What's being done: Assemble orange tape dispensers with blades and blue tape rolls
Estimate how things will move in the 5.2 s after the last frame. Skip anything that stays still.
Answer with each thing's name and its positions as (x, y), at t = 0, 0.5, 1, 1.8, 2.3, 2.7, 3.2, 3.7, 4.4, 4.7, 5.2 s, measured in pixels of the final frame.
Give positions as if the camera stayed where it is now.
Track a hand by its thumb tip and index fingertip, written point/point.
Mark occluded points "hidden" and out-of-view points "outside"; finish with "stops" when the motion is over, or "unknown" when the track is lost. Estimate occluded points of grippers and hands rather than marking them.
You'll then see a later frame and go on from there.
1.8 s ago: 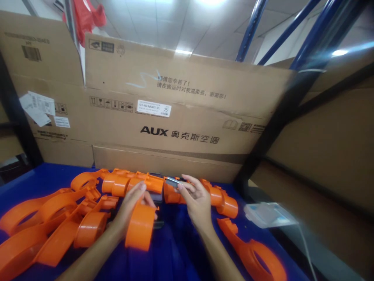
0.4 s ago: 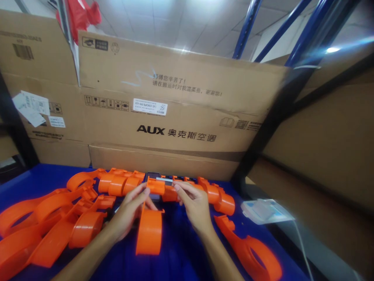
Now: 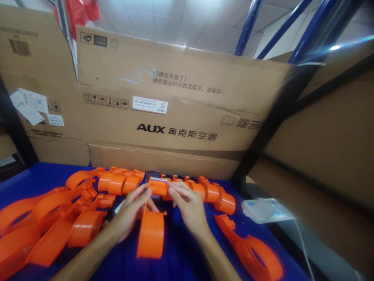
orange tape dispenser: (151, 225) hidden hidden (155, 234) (143, 226) (142, 225) (144, 227) (146, 232) (150, 234) stops
glossy black blade cover: hidden (156, 222) (160, 203) (162, 191) (150, 183) (149, 182) (152, 184) (156, 190) (156, 192) stops
small blue side cap: hidden hidden hidden hidden hidden hidden hidden (171, 194) (167, 200) stops
right hand: (170, 189)/(166, 181) (155, 224)/(153, 216) (161, 203)/(159, 200) (168, 199)/(163, 187) (175, 197)/(173, 200) (175, 207)/(178, 209) (176, 199)/(175, 201) (171, 192)/(174, 185) (166, 201)/(172, 209) (167, 202)/(171, 209) (164, 204)/(167, 208)

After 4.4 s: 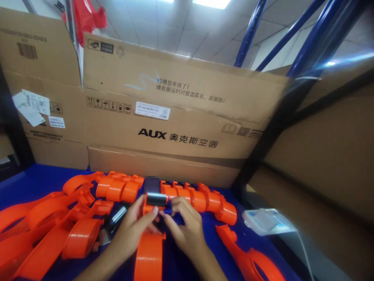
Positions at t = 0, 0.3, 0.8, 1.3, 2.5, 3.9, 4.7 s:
orange tape dispenser: (150, 246) (149, 246) (150, 246) (143, 250) (139, 244) (170, 248) (175, 223)
small blue side cap: (168, 209) (167, 211) (167, 211) (163, 206) (144, 192) (155, 203) (155, 215)
left hand: (158, 206)/(157, 198) (159, 207)/(158, 201) (159, 207)/(159, 202) (157, 205)/(152, 188) (144, 193)/(155, 193) (155, 205)/(157, 198) (158, 215)/(153, 193)
right hand: (167, 210)/(173, 219) (168, 212)/(172, 219) (165, 213)/(167, 217) (180, 209)/(178, 200) (163, 225)/(174, 238) (179, 198)/(181, 204) (180, 213)/(177, 195)

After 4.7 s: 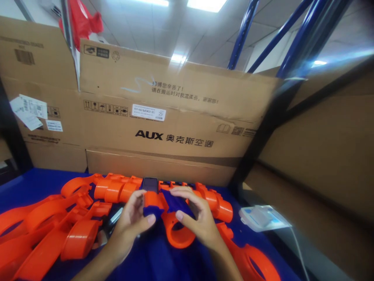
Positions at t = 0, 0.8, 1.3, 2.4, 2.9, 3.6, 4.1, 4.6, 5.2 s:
orange tape dispenser: (171, 220) (169, 219) (154, 211) (152, 208) (163, 243) (165, 203) (203, 210) (235, 257) (221, 253)
orange tape dispenser: (248, 256) (248, 256) (248, 256) (248, 256) (248, 256) (248, 256) (248, 256) (248, 256) (258, 271)
glossy black blade cover: hidden hidden hidden hidden (144, 198) (141, 180) (173, 182) hidden hidden
translucent blue cover: (178, 205) (175, 205) (168, 212) (166, 210) (159, 211) (154, 191) hidden hidden hidden
left hand: (155, 213)/(149, 192) (155, 214)/(150, 190) (152, 214)/(147, 188) (147, 206)/(143, 186) (145, 205)/(148, 197) (132, 189)/(138, 196) (142, 193)/(144, 195) (147, 199)/(147, 200) (147, 202)/(148, 201)
right hand: (176, 210)/(172, 193) (171, 212)/(171, 193) (161, 223)/(166, 193) (161, 220)/(169, 185) (169, 207)/(166, 223) (178, 209)/(173, 203) (223, 206)/(218, 196) (245, 259)/(248, 245) (255, 261)/(256, 245)

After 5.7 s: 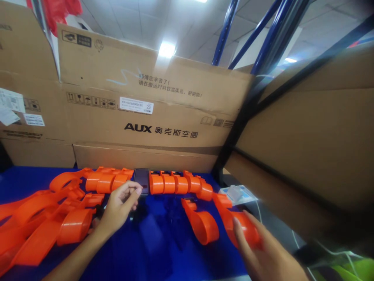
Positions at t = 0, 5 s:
orange tape dispenser: (240, 225) (122, 198)
left hand: (140, 189)/(141, 190) (122, 175)/(129, 188)
right hand: (236, 220)/(244, 211) (135, 220)/(133, 218)

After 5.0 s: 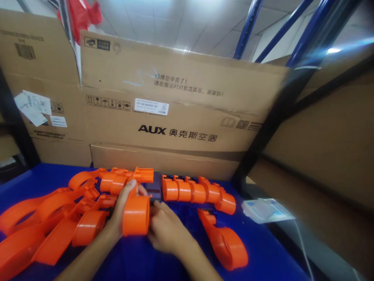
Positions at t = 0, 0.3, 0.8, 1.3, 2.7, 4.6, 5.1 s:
orange tape dispenser: (137, 207) (134, 204) (136, 205) (142, 215) (152, 225) hidden hidden
left hand: (136, 179)/(142, 193) (135, 177)/(140, 190) (135, 179)/(142, 192) (144, 186)/(146, 194) (154, 190)/(157, 191) unknown
right hand: (147, 229)/(145, 225) (146, 231)/(144, 230) (149, 228)/(146, 226) (171, 190)/(169, 194) (176, 186)/(176, 189) (171, 221)/(168, 215) (170, 223)/(167, 216)

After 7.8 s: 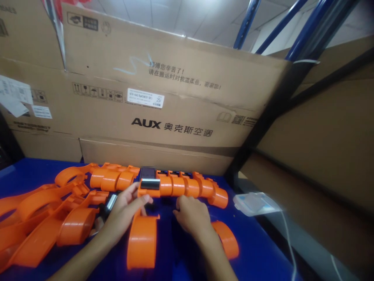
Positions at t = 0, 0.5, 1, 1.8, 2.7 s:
small blue side cap: hidden hidden (166, 200) (165, 190) (160, 195)
right hand: (178, 209)/(179, 209) (170, 208)/(168, 208) (163, 196)/(164, 201) (163, 193)/(168, 191) (160, 197)/(164, 202)

